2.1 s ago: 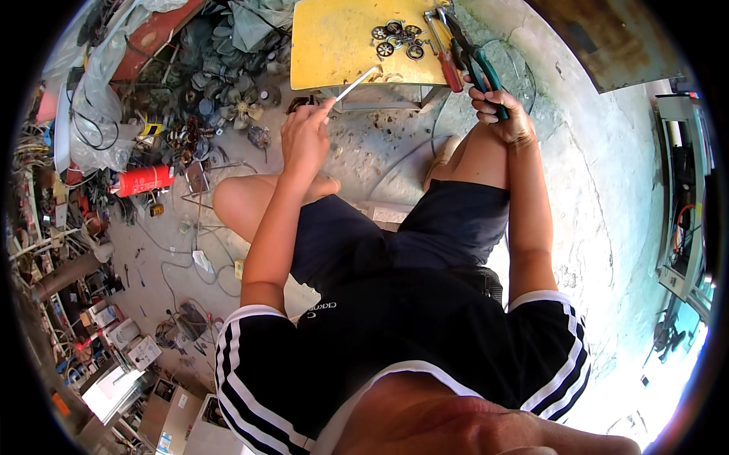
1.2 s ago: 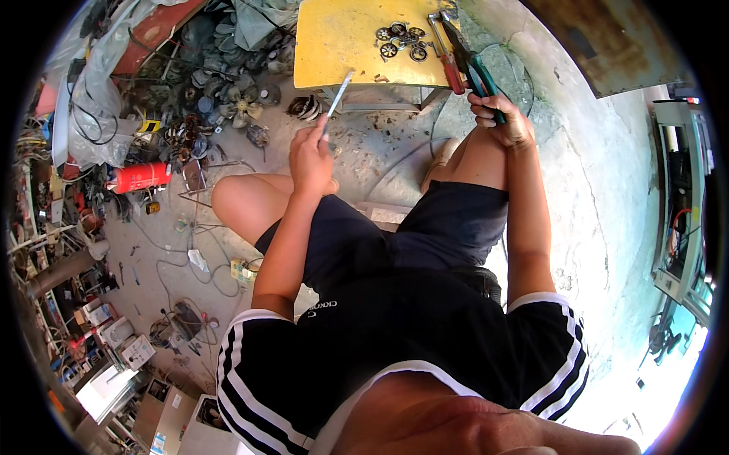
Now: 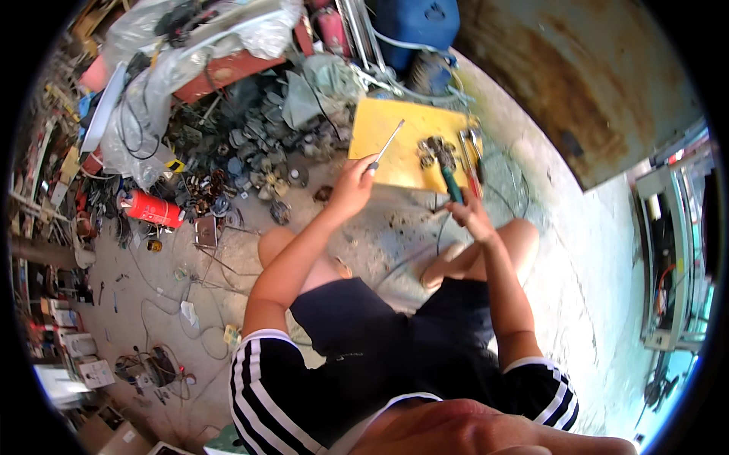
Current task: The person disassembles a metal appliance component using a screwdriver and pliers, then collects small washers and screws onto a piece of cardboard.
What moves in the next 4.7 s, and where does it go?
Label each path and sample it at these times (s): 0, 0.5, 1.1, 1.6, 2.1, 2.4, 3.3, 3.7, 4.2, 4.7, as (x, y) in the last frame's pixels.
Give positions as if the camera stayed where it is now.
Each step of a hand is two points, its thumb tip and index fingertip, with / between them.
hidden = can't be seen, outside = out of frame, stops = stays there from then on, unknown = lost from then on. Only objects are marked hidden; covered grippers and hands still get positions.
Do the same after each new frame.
blue-handled screwdriver: (379, 157) (385, 142) (378, 151) stops
green-handled pliers: (449, 179) (392, 141) stops
stained gray rectangular sheet: hidden (232, 23) (237, 25) (225, 11) (394, 118) (421, 251) (413, 231) (419, 226) (414, 223) (409, 221)
bunch of metal washers and screws: (434, 151) (434, 151) (434, 151) (434, 151) (434, 151) (434, 151) (434, 151) (434, 151) (425, 159) (410, 206)
left hand: (372, 173)/(377, 155) (398, 155)/(392, 145) (344, 125)/(339, 118) (332, 118)/(328, 111) (329, 145)/(337, 150) (343, 183)/(360, 222) (371, 209)/(378, 212) (372, 202)/(382, 206) (372, 194)/(381, 199) (371, 192)/(380, 196)
right hand: (447, 205)/(450, 197) (402, 160)/(417, 152) outside/(298, 4) outside (529, 146)/(508, 126) (499, 263)/(485, 244) (465, 166)/(471, 166) (449, 141)/(457, 133) (419, 153)/(432, 142) (413, 198)/(420, 187)

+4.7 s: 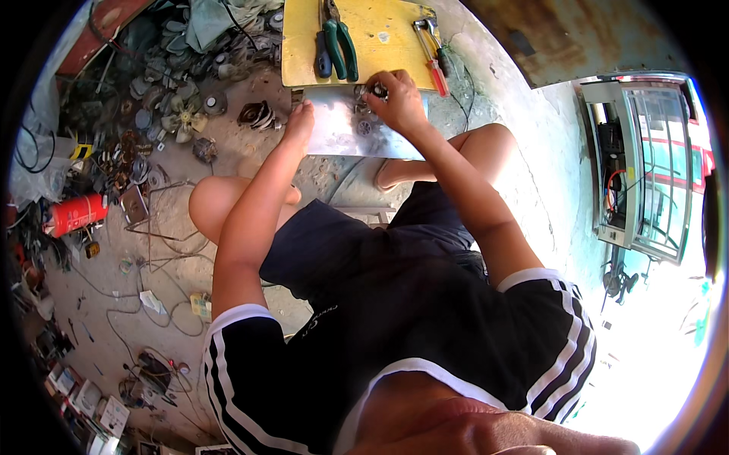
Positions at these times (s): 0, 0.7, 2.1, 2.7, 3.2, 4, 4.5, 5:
stained gray rectangular sheet: (360, 123) (366, 123) (317, 78) hidden hidden hidden hidden hidden
bunch of metal washers and screws: (371, 105) (371, 116) (323, 70) hidden hidden hidden hidden hidden
left hand: (310, 98)/(320, 101) (309, 101)/(316, 104) (207, 82)/(246, 78) (211, 67)/(234, 57) (208, 57)/(229, 48) (219, 44)/(239, 35) (215, 47)/(238, 36) (197, 50)/(214, 40)
right hand: (366, 96)/(374, 82) (366, 33)/(372, 28) (418, 97)/(402, 84) outside unknown

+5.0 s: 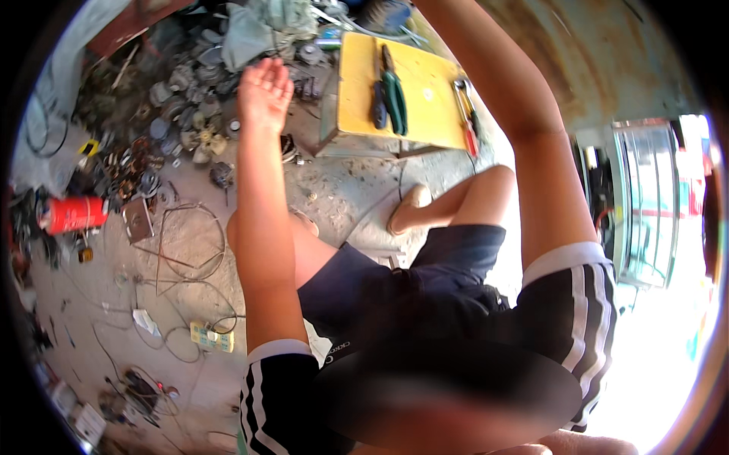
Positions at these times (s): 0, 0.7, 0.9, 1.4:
left hand: (248, 68)/(268, 62) (253, 81)/(241, 76) (239, 93)/(223, 88) (229, 94)/(222, 94)
right hand: outside (445, 169)/(442, 164) (441, 176)/(439, 172) (404, 190)/(406, 192)

